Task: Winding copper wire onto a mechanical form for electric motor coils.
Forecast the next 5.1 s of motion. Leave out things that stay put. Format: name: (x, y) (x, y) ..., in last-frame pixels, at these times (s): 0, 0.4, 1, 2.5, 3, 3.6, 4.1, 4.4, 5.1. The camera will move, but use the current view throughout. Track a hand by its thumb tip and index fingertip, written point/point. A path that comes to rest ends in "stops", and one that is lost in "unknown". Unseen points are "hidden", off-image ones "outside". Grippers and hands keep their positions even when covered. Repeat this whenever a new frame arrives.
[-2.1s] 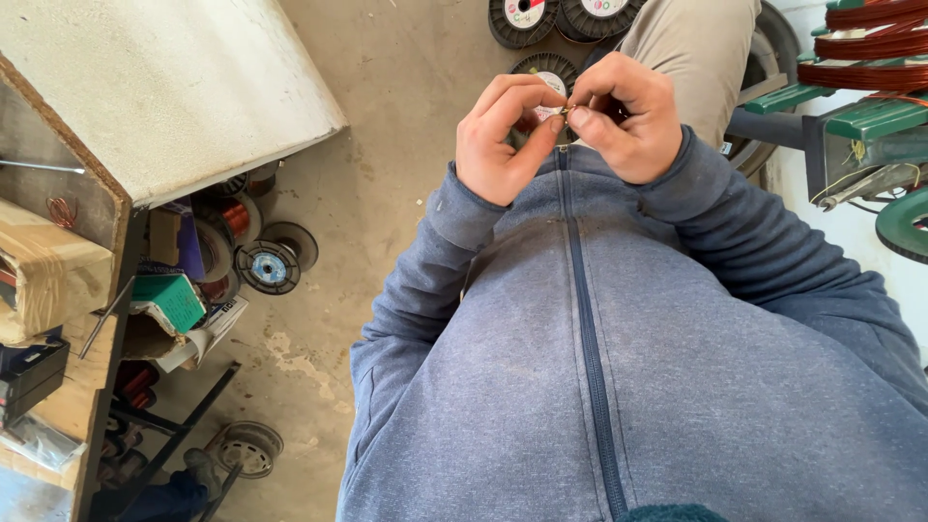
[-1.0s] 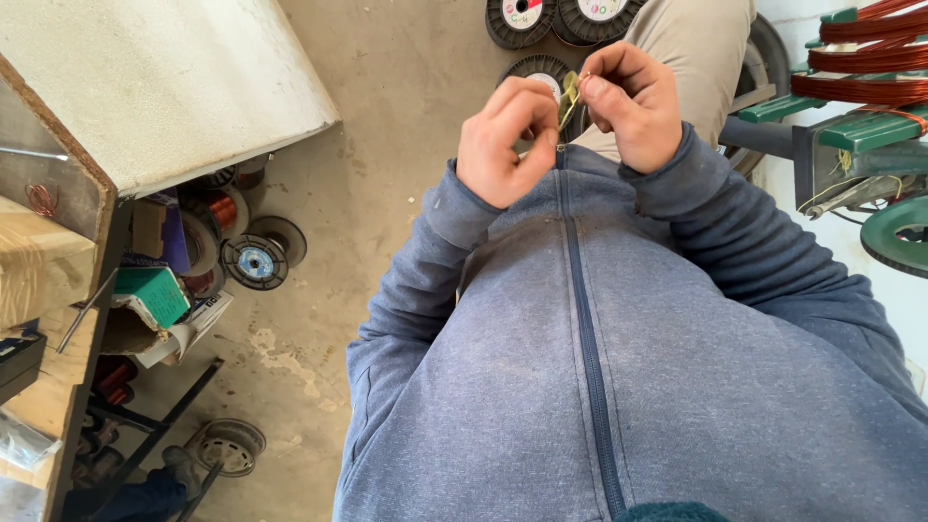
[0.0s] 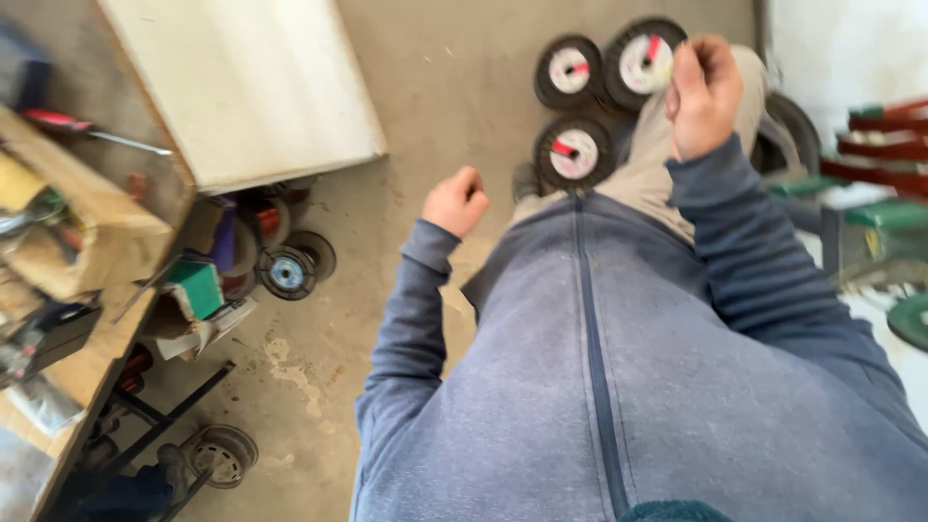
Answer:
yellow tying string: (600, 177) (593, 184) hidden (550, 134) (587, 137) (552, 134) (578, 114) (543, 158) (696, 221)
left hand: (481, 191)/(477, 187) (580, 476)/(555, 425) (610, 261)/(612, 229) (520, 182)/(500, 127) (524, 192)/(524, 182) (511, 178)/(516, 184) (476, 188)/(477, 186) (550, 183)/(555, 155) (645, 189)/(647, 195)
right hand: (688, 46)/(684, 51) (604, 71)/(604, 69) (589, 99)/(596, 86) (571, 136)/(574, 128) (598, 107)/(600, 99) (614, 90)/(617, 85) (630, 90)/(630, 83) (555, 154)/(553, 145) (764, 240)/(770, 240)

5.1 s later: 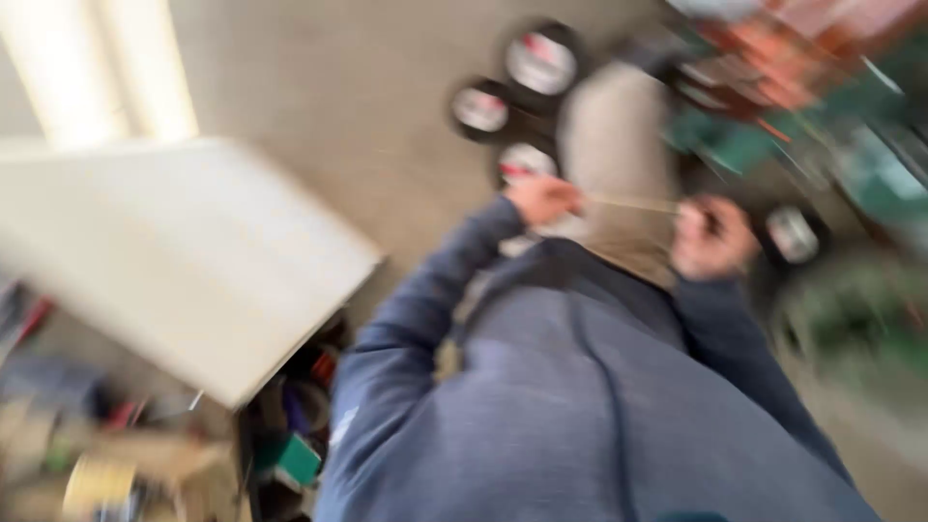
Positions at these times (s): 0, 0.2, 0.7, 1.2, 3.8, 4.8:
yellow tying string: (631, 203) (657, 189) (553, 148) (596, 155) hidden hidden
green winding form with copper coils: (776, 73) (776, 73) (776, 73) (776, 73) (854, 11) (831, 17)
left hand: (576, 193)/(582, 195) (605, 180)/(598, 190) (544, 123)/(562, 145) (556, 98)/(582, 122) outside outside
right hand: (695, 197)/(702, 194) (709, 196)/(712, 199) (740, 195)/(736, 194) (610, 167)/(608, 167) (789, 94)/(778, 66) (789, 45)/(779, 34)

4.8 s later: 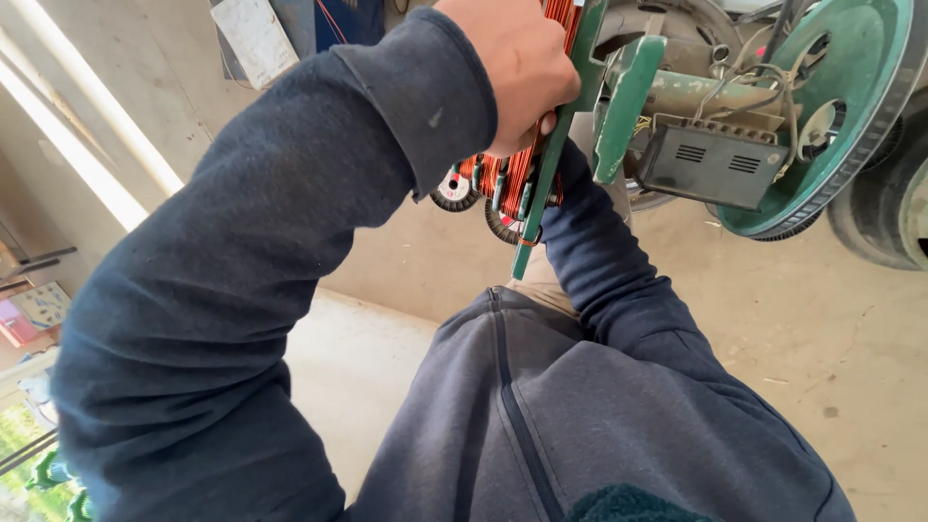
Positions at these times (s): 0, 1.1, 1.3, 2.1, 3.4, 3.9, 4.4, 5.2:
yellow tying string: hidden (563, 46) (552, 61) (509, 116) (510, 99) (508, 106) (541, 88) (544, 109)
green winding form with copper coils: (551, 101) (522, 133) (518, 132) (453, 99) stops
left hand: (521, 114)/(522, 98) (581, 67)/(569, 78) (584, 79)/(570, 80) (467, 142)/(478, 116) (522, 115)/(535, 99) (517, 110)/(516, 93) (511, 132)/(518, 107) (520, 177)/(521, 170)
right hand: (561, 112)/(540, 117) outside (660, 3)/(654, 2) (578, 99)/(565, 89) (572, 99)/(552, 74) (549, 109)/(542, 78) (559, 104)/(553, 80) (562, 53)/(601, 27)

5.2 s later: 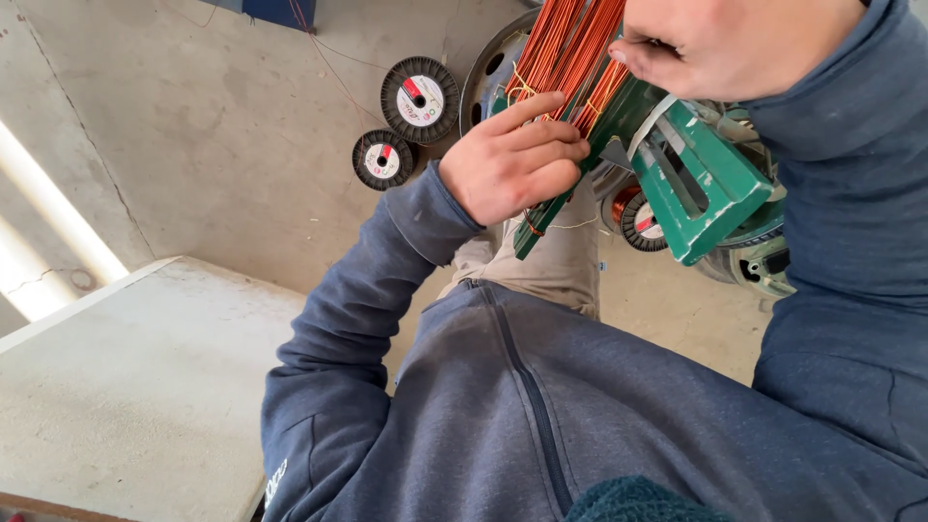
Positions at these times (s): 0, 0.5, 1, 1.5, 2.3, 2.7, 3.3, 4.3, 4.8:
yellow tying string: (592, 109) (599, 98) (594, 109) (585, 95) (570, 117) (576, 137) (583, 122) (564, 124) hidden
yellow tying string: (574, 225) (574, 225) (574, 225) (574, 225) (574, 225) (574, 225) (574, 225) (574, 225) (569, 266)
green winding form with copper coils: (577, 80) (577, 80) (577, 80) (577, 80) (577, 80) (577, 80) (577, 80) (577, 80) (557, 245)
left hand: (558, 172)/(563, 166) (567, 150)/(571, 147) (569, 128)/(574, 129) (595, 119)/(583, 72) (562, 120)/(558, 104) (553, 131)/(566, 108) (569, 154)/(584, 136) (485, 190)/(489, 174) (511, 281)/(566, 242)
right hand: (616, 59)/(655, 44) (624, 97)/(633, 72) (635, 64)/(648, 50) (617, 122)/(621, 92) (603, 135)/(598, 111) (578, 122)/(556, 86) (601, 122)/(596, 108) (699, 274)/(700, 264) (574, 272)/(584, 258)

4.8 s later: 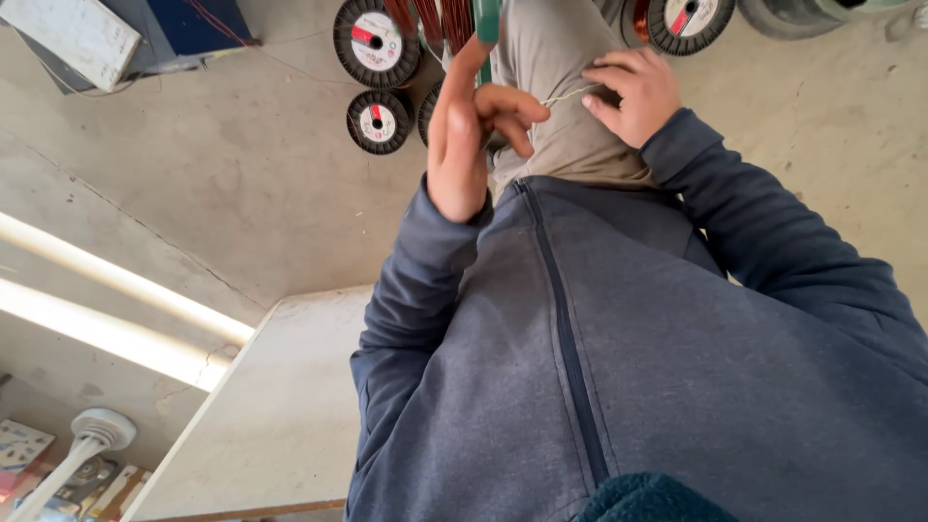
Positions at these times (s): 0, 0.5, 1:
yellow tying string: (574, 93) (538, 96) (532, 112)
green winding form with copper coils: (464, 22) (482, 42) (491, 27)
left hand: (452, 107)/(499, 28) (527, 91)/(515, 69) (528, 54)/(519, 36)
right hand: (587, 99)/(590, 76) (551, 84)/(558, 78) (560, 93)/(568, 81)

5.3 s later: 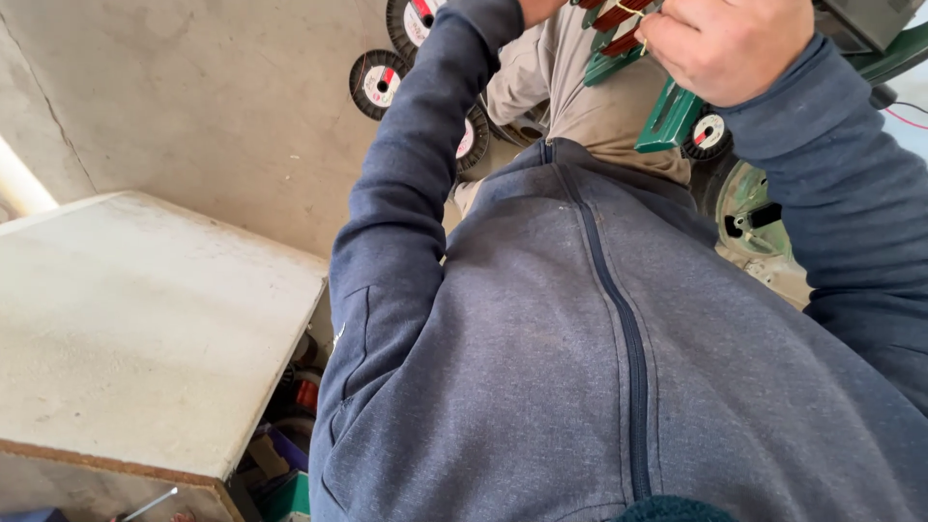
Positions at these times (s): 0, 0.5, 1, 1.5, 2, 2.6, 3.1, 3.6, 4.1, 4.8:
yellow tying string: (635, 17) (630, 7) (629, 64) (617, 32) (624, 6) (609, 13) (600, 7) (595, 9) (609, 2) outside
right hand: (670, 32)/(670, 37) (646, 26)/(654, 23) (643, 49)/(648, 48) (643, 58)/(641, 56) (630, 49)/(623, 37) (636, 19)/outside (613, 20)/(636, 16) outside (629, 13)/(627, 8) (682, 48)/(691, 52)

